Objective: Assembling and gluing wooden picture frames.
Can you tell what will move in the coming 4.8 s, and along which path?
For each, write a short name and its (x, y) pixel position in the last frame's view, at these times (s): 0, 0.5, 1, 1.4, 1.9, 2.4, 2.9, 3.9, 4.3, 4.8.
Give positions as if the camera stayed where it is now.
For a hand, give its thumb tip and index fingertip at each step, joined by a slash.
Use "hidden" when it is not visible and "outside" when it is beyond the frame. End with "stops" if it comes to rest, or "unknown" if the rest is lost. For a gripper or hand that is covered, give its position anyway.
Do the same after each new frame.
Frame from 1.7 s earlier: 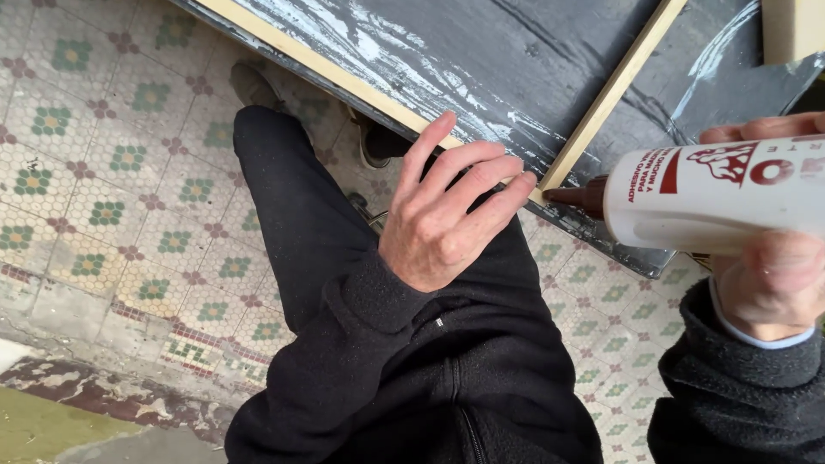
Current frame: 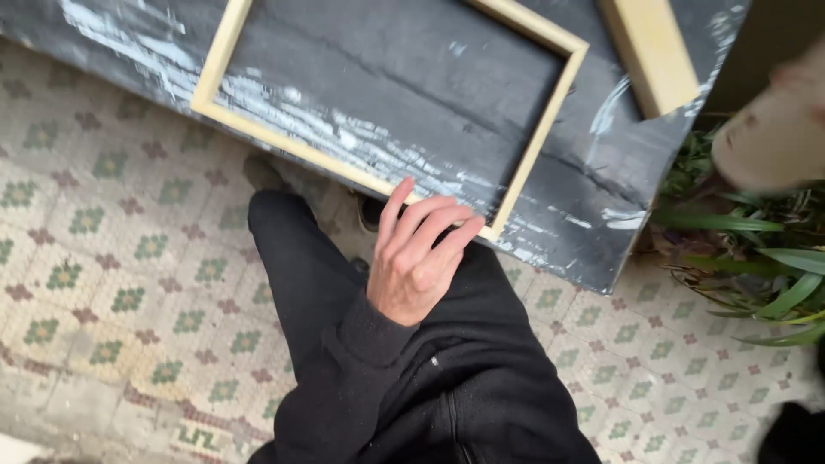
light wooden picture frame: (391, 88) (397, 82) (392, 85) (395, 94) (396, 101) (389, 80) (384, 110) (374, 134) (378, 132) (354, 93)
left hand: (459, 241)/(477, 220) (462, 238)/(480, 218) (463, 231)/(480, 214) (463, 219)/(466, 204) (460, 219)/(465, 202) (527, 151)/(516, 103) (410, 230)/(423, 197) (434, 235)/(448, 207) (438, 238)/(445, 208) (473, 72)/(438, 34)

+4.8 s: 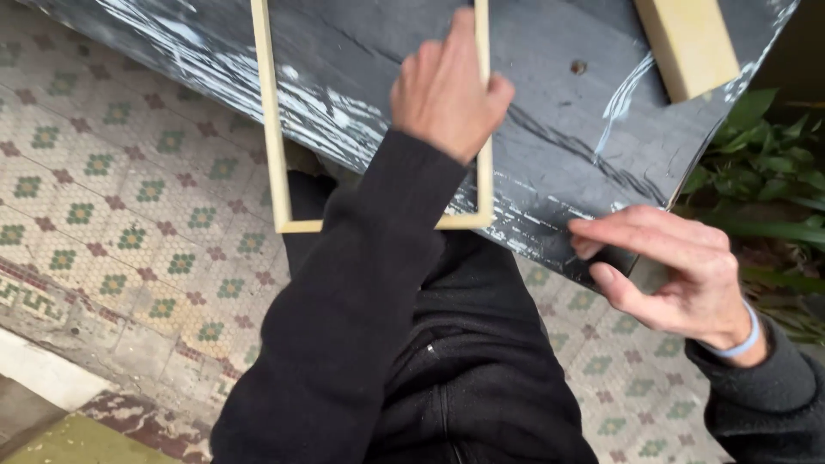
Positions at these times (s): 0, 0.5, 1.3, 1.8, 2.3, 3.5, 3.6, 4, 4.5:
left hand: (494, 71)/(460, 31) (360, 215)/(376, 188) (447, 214)/(461, 195) (444, 207)/(461, 190) (451, 211)/(459, 193) (448, 218)/(460, 197) (449, 219)/(461, 198) (511, 174)/(497, 133) (460, 241)/(481, 199)
right hand: (592, 265)/(579, 223) (613, 256)/(597, 206) (543, 248)/(519, 208) (537, 256)/(516, 215) (541, 263)/(525, 219) (542, 294)/(520, 244) (549, 282)/(550, 236) (599, 314)/(600, 245) (676, 294)/(634, 227)

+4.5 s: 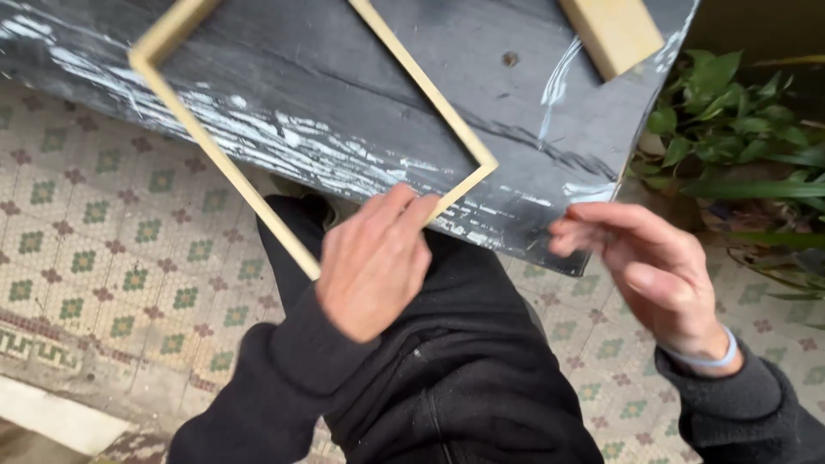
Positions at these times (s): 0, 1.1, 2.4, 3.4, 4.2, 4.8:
light wooden picture frame: (316, 116) (334, 132) (338, 132) (326, 98) stops
left hand: (417, 238)/(431, 196) (403, 234)/(409, 200) (408, 233)/(410, 201) (420, 243)/(409, 190) outside outside/(24, 358)
right hand: (623, 267)/(581, 207) (510, 227)/(466, 198) (510, 231)/(476, 200) (560, 329)/(510, 249) outside/(196, 455) outside/(154, 426)

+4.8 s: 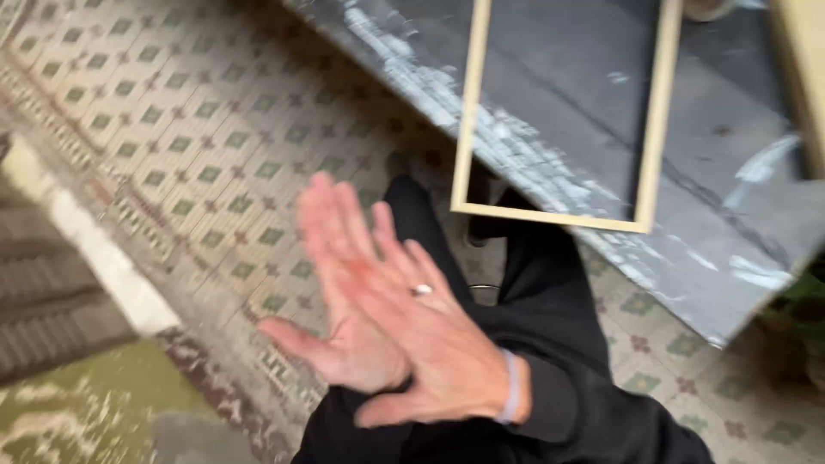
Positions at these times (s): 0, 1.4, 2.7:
left hand: (230, 337)/(285, 192) (213, 295)/(240, 199) (456, 297)/(458, 273)
right hand: (362, 443)/(339, 286) (339, 426)/(328, 296) (614, 125)/(587, 162)

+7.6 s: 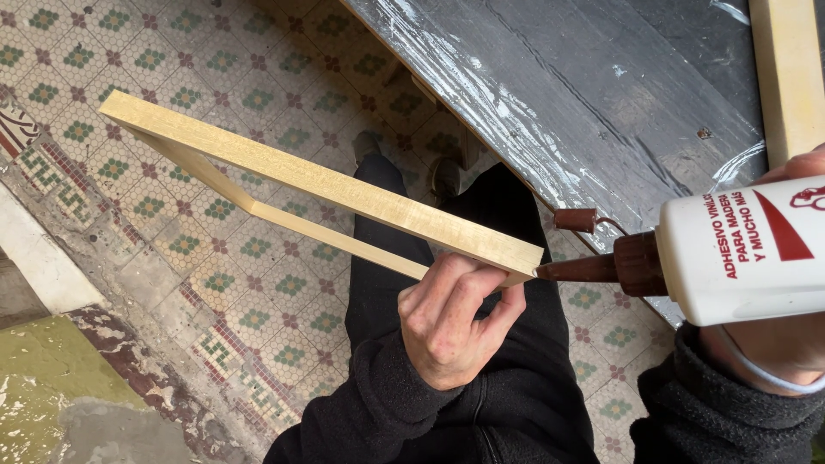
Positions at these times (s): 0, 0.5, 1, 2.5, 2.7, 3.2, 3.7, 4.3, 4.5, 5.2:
light wooden picture frame: (329, 206) (330, 214) (319, 204) (390, 200) (386, 193) (356, 210) stops
left hand: (521, 274)/(503, 272) (515, 274)/(495, 276) (484, 270)/(466, 268) (498, 290)/(477, 274) (501, 287)/(478, 273) (499, 276)/(473, 273) stops

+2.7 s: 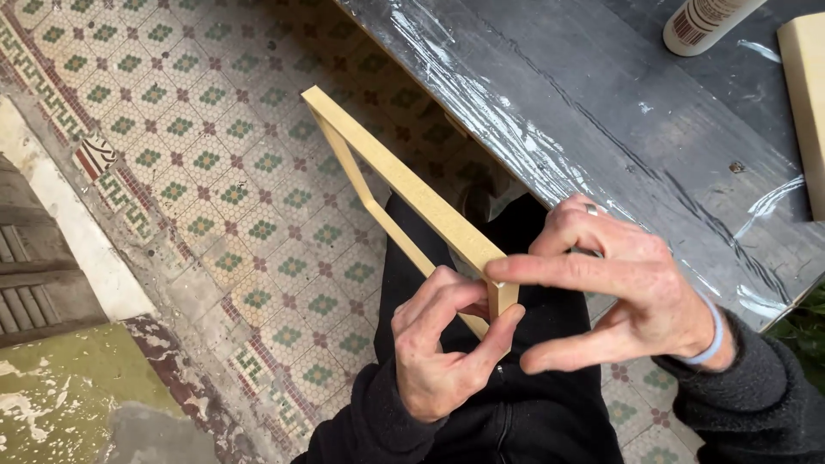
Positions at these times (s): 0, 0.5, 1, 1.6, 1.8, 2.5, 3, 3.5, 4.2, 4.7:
light wooden picture frame: (410, 219) (382, 234) stops
right hand: (528, 365)/(507, 266) (536, 425)/(548, 254) (531, 442)/(520, 262) outside/(536, 303) (622, 451)/(575, 267) (582, 418)/(632, 277) (571, 445)/(638, 291) (586, 434)/(620, 255) (524, 451)/(597, 312) (591, 363)/(629, 238)

